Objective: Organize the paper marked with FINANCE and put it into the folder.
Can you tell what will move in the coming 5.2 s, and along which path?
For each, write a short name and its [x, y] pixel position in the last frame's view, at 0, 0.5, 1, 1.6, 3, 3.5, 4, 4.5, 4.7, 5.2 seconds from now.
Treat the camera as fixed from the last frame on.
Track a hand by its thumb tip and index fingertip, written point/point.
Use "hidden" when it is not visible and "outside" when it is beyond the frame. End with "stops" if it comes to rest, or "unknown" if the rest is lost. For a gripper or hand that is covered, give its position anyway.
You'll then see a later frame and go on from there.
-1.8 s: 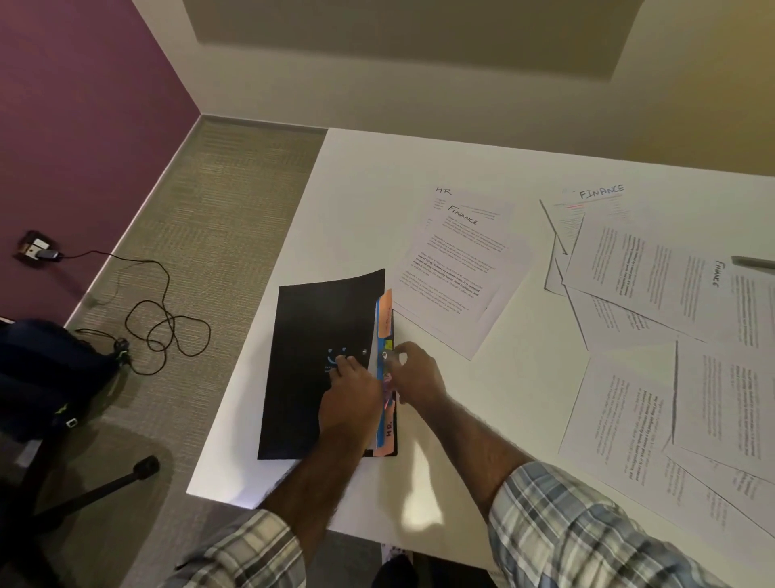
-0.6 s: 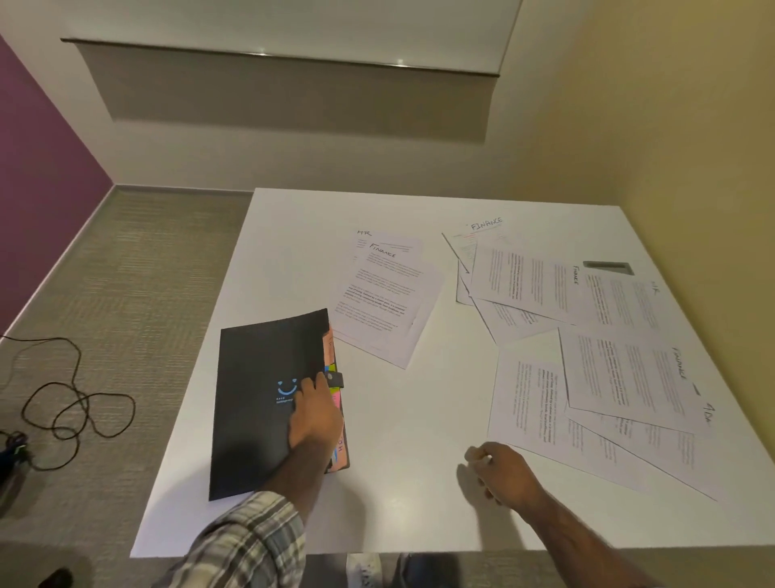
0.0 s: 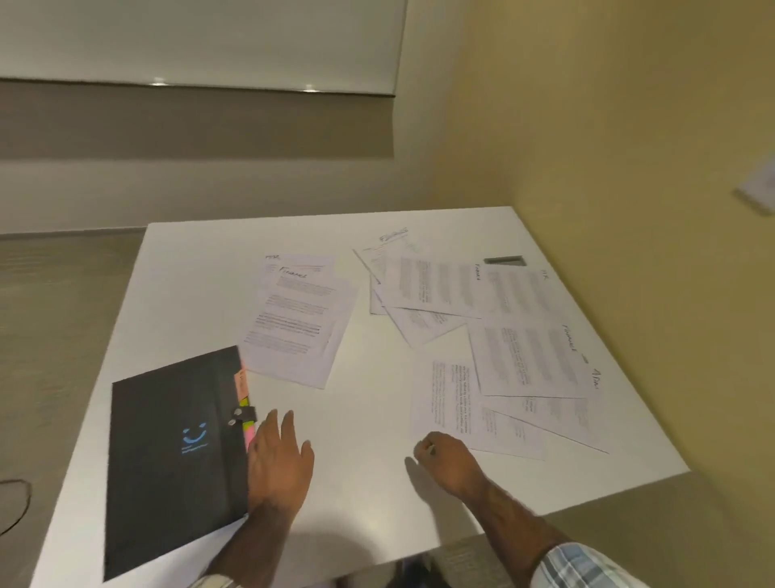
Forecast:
text sheet marked FINANCE: [528, 360] [528, 360] [526, 354] [521, 355] [508, 339] [429, 340] [428, 349] [426, 355] [431, 353] [397, 311]
text sheet marked FINANCE: [297, 324] [297, 324] [297, 324] [297, 324] [297, 324] [297, 324] [305, 325] [306, 321] [311, 312] [324, 303]
left hand: [304, 456]/[287, 428] [492, 391]/[471, 358] [523, 405]/[518, 376] [513, 407]/[516, 376] [490, 311]/[477, 317] [354, 322]/[344, 333] [293, 332]/[261, 319] [275, 321]/[257, 315] [271, 300]/[269, 306] [315, 307]/[322, 298]
right hand: [419, 451]/[421, 460] [538, 409]/[548, 405] [596, 374]/[593, 389] [585, 381]/[601, 387] [564, 319]/[554, 318] [473, 322]/[470, 333] [462, 338]/[460, 334] [460, 340]/[458, 335] [464, 339]/[463, 334] [435, 290]/[430, 289]

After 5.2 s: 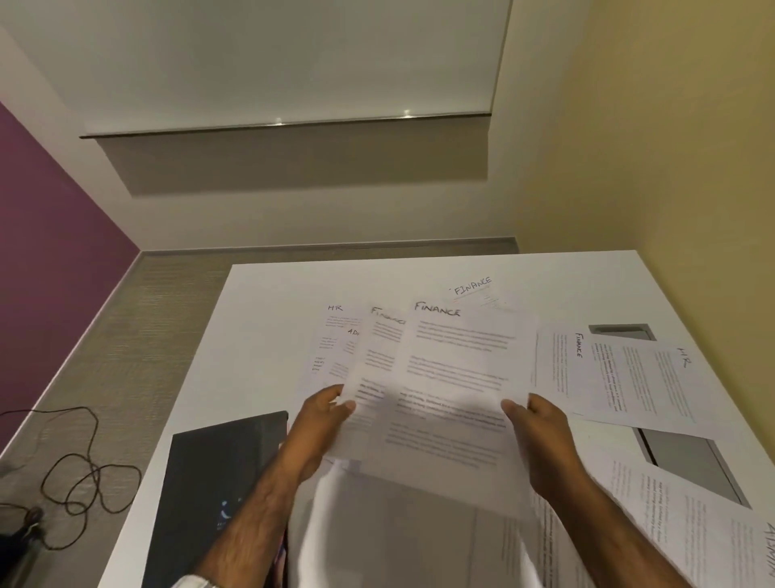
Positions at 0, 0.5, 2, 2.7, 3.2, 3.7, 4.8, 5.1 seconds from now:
text sheet marked FINANCE: [458, 402] [469, 422] [605, 479] [611, 425] [633, 396] [462, 459] [369, 406] [389, 380]
text sheet marked FINANCE: [369, 388] [451, 420] [584, 488] hidden hidden hidden hidden hidden
text sheet marked FINANCE: [559, 366] [559, 366] [536, 354] [533, 407] [534, 445] [469, 459] [374, 392] [398, 363]
printed form marked FINANCE in blue: [475, 293] [475, 293] [475, 293] [475, 293] [475, 293] [475, 293] [467, 317] [473, 308]
left hand: [352, 403]/[361, 392] [417, 414]/[419, 399] [473, 367]/[467, 372] [557, 485]/[554, 474] [461, 448]/[470, 503] [427, 455]/[423, 438] [341, 440]/[322, 431] [372, 398]/[363, 384]
right hand: [505, 401]/[498, 398] [517, 397]/[527, 369] [667, 495]/[655, 479] [600, 435]/[588, 441] [590, 434]/[569, 417] [514, 402]/[497, 421] [482, 310]/[498, 302] [508, 296]/[514, 297]

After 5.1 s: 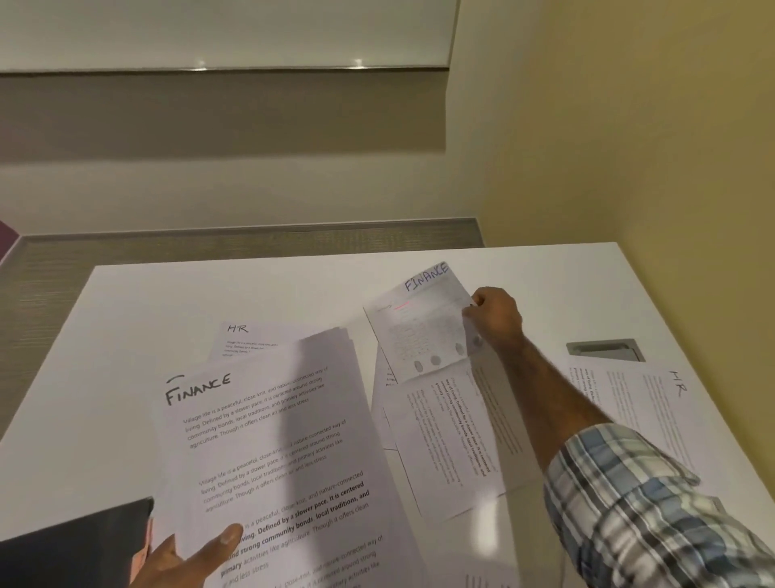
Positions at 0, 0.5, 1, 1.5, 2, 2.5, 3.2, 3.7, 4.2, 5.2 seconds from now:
text sheet marked FINANCE: [281, 479] [301, 488] outside outside outside outside outside outside outside outside
text sheet marked FINANCE: [279, 479] [298, 488] outside outside hidden hidden hidden hidden hidden hidden
printed form marked FINANCE in blue: [424, 325] [558, 240] outside outside hidden hidden hidden hidden hidden hidden
left hand: [239, 534]/[242, 484] [251, 538]/[239, 467] outside/[389, 550] outside outside outside outside outside outside outside
right hand: [469, 311]/[476, 315] [665, 197]/[648, 197] [704, 459]/[684, 466] outside outside outside outside outside outside outside

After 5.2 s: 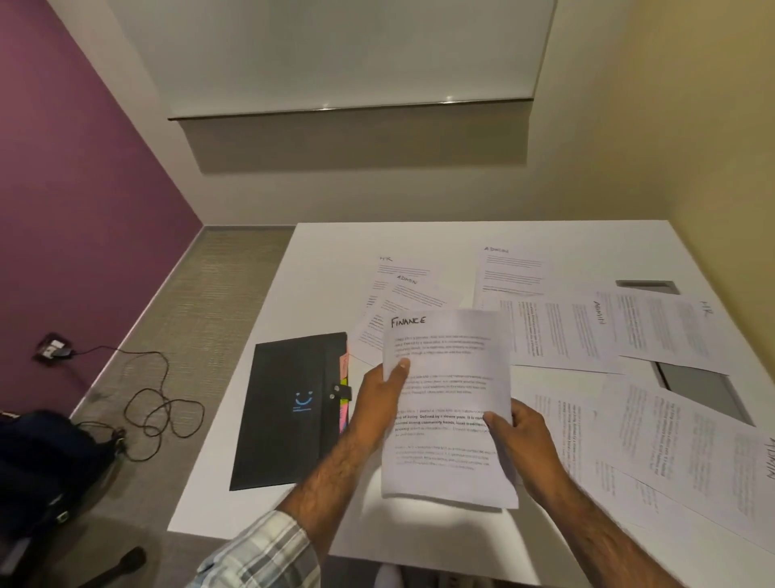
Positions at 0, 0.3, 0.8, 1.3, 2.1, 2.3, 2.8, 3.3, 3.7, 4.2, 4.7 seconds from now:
text sheet marked FINANCE: [447, 404] [428, 401] [407, 401] [409, 412] [418, 423] [418, 422] [418, 417] [390, 348] [351, 377] [398, 313] [347, 370]
left hand: [407, 363]/[419, 365] [328, 388]/[331, 395] [342, 408]/[352, 381] [341, 404]/[355, 389] [346, 382]/[324, 348] [345, 378]/[327, 354] [335, 372]/[333, 370] [313, 358]/[306, 368] [312, 354]/[304, 364] stops
right hand: [488, 416]/[482, 406] [465, 408]/[460, 396] [441, 411]/[439, 402] [440, 426]/[442, 417] [449, 436]/[451, 427] [449, 435]/[451, 426] [450, 429]/[450, 420] [419, 370]/[418, 363] [387, 384]/[380, 386] [421, 342]/[422, 334] [377, 379]/[370, 381]

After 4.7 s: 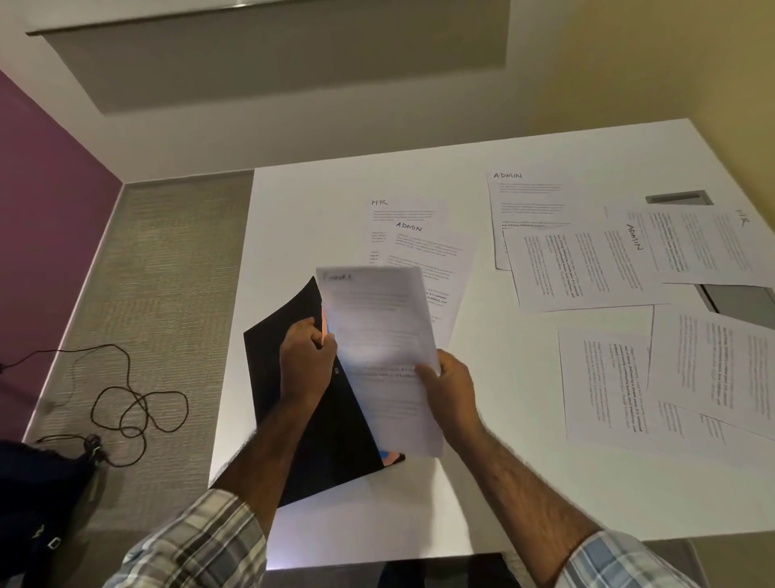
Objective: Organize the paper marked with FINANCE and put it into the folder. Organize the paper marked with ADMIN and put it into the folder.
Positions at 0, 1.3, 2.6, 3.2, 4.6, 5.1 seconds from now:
black expanding folder: [317, 398] [323, 386] [343, 346] stops
text sheet marked ADMIN: [717, 370] [717, 370] [717, 370] [730, 375] [720, 342] [564, 312]
left hand: [327, 337]/[323, 354] [339, 326]/[335, 336] [541, 361]/[528, 316] [691, 429]/[689, 387] [726, 283]/[718, 279] [600, 298]/[585, 295]
right hand: [422, 362]/[414, 366] [363, 376]/[358, 379] [683, 424]/[688, 434] outside outside [711, 402]/[729, 426]

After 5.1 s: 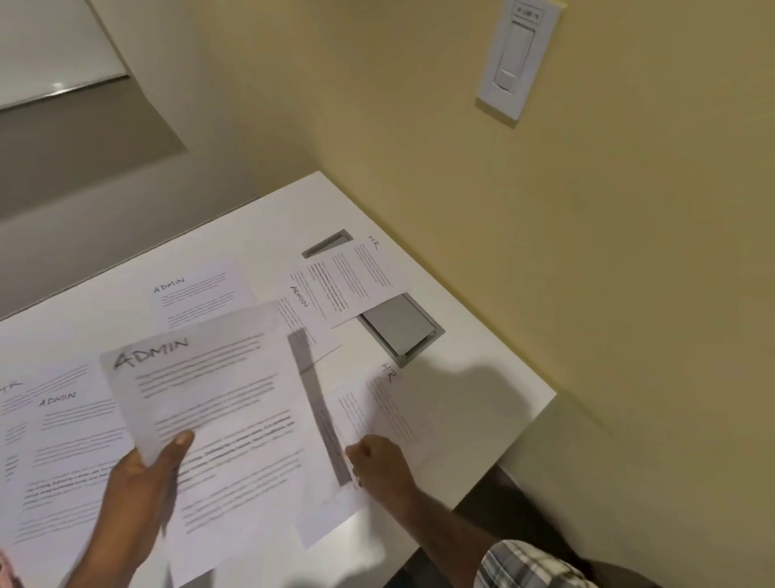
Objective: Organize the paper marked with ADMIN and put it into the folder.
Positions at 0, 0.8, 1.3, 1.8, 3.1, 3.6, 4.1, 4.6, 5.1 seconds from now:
text sheet marked ADMIN: [218, 430] [254, 448] [260, 451] [264, 454] [193, 416] [208, 420] [221, 429] [317, 376] [344, 389]
text sheet marked ADMIN: [61, 467] [61, 467] [61, 467] [89, 462] [96, 464] [145, 450] [164, 455] [286, 378] [321, 377]
text sheet marked ADMIN: [303, 321] [303, 321] [303, 321] [303, 321] [303, 321] [303, 321] [303, 321] [303, 321] [280, 357]
left hand: [189, 435]/[191, 429] [119, 479]/[115, 492] [81, 495]/[14, 492] [54, 494]/[4, 502] [24, 487]/[51, 463] [98, 509]/[106, 488] [109, 486]/[117, 482] [189, 364]/[188, 358] [247, 336]/[238, 308]
right hand: [350, 451]/[363, 469] [245, 458]/[239, 457] [234, 469]/[239, 455] [240, 470]/[238, 459] [168, 430]/[153, 407] [191, 432]/[179, 420] [208, 438]/[200, 436] [317, 357]/[316, 349] [355, 358]/[345, 353]

